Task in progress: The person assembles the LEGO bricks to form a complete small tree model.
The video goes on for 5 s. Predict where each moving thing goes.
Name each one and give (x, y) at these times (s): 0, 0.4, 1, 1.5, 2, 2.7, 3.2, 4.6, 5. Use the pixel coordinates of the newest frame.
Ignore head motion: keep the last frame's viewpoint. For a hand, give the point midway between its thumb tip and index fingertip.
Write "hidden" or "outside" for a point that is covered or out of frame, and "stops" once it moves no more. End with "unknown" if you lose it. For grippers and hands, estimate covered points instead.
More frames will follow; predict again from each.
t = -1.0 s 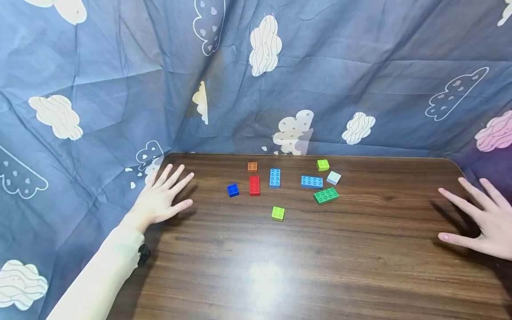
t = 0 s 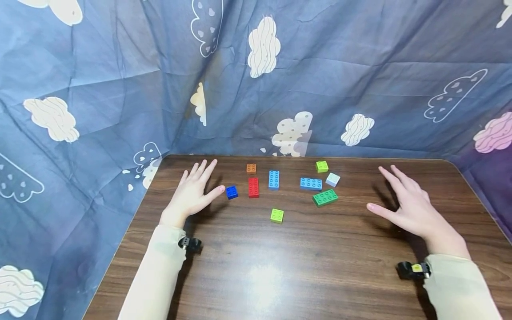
lime green square brick: (277, 215) (277, 215) (277, 215) (277, 215) (277, 215) (280, 212) (282, 209) (279, 202) (280, 203)
white square brick: (333, 180) (333, 180) (333, 180) (333, 180) (333, 180) (333, 179) (333, 180) (313, 183) (296, 191)
left hand: (228, 174) (244, 176) (272, 193) (284, 205) (286, 214) (288, 212) (290, 211) (286, 203) (288, 204)
right hand: (383, 187) (364, 175) (355, 173) (349, 173) (344, 176) (341, 179) (341, 180) (320, 183) (305, 191)

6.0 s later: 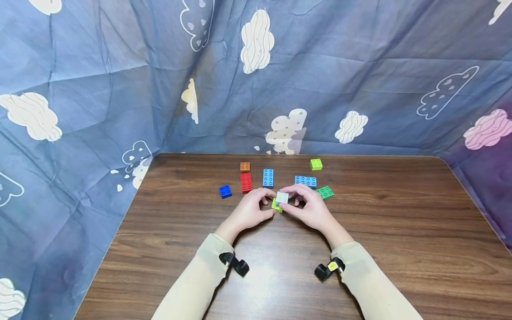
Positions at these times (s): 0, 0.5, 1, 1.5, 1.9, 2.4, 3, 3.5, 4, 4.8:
right hand: (289, 199) (288, 199) (287, 202) (286, 202) (287, 202) (286, 202) (286, 203) (287, 202) (288, 202) (311, 177)

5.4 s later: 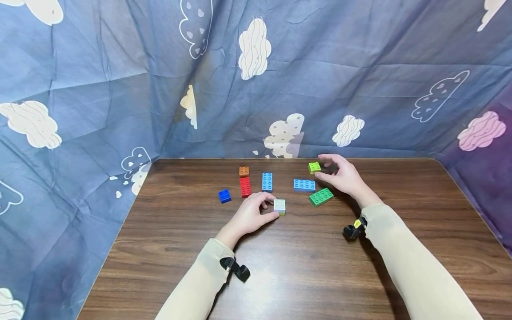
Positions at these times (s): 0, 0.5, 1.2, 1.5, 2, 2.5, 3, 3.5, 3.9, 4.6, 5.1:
lime green square brick: (314, 167) (314, 167) (316, 168) (318, 167) (319, 162) (312, 161) (298, 180) (283, 195) (282, 198) stops
right hand: (326, 165) (324, 165) (323, 168) (324, 167) (325, 162) (318, 162) (303, 180) (289, 196) (288, 198) (288, 201) (286, 202)

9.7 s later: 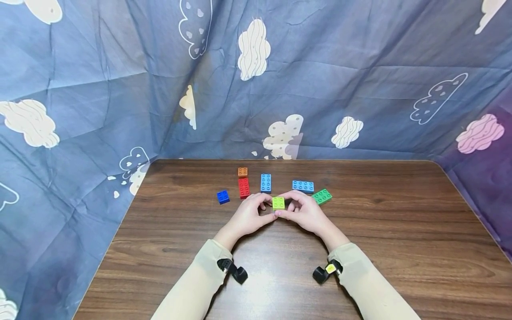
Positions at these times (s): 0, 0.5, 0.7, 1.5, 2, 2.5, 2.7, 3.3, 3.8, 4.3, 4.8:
red rectangular brick: (244, 188) (244, 188) (244, 188) (244, 192) (246, 193) (247, 196) (247, 197) (247, 195) (248, 188) (252, 189) (259, 194)
left hand: (284, 209) (279, 207) (271, 197) (255, 191) (255, 192) (261, 195) (261, 196) (262, 193) (263, 185) (269, 186) (278, 192)

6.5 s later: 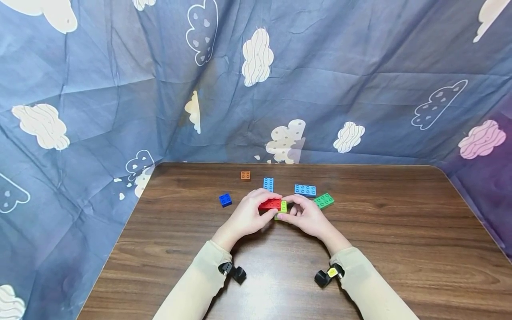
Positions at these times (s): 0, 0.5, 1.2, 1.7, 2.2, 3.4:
right hand: (287, 209) (288, 210) (288, 210) (293, 208) (313, 199) (335, 197)

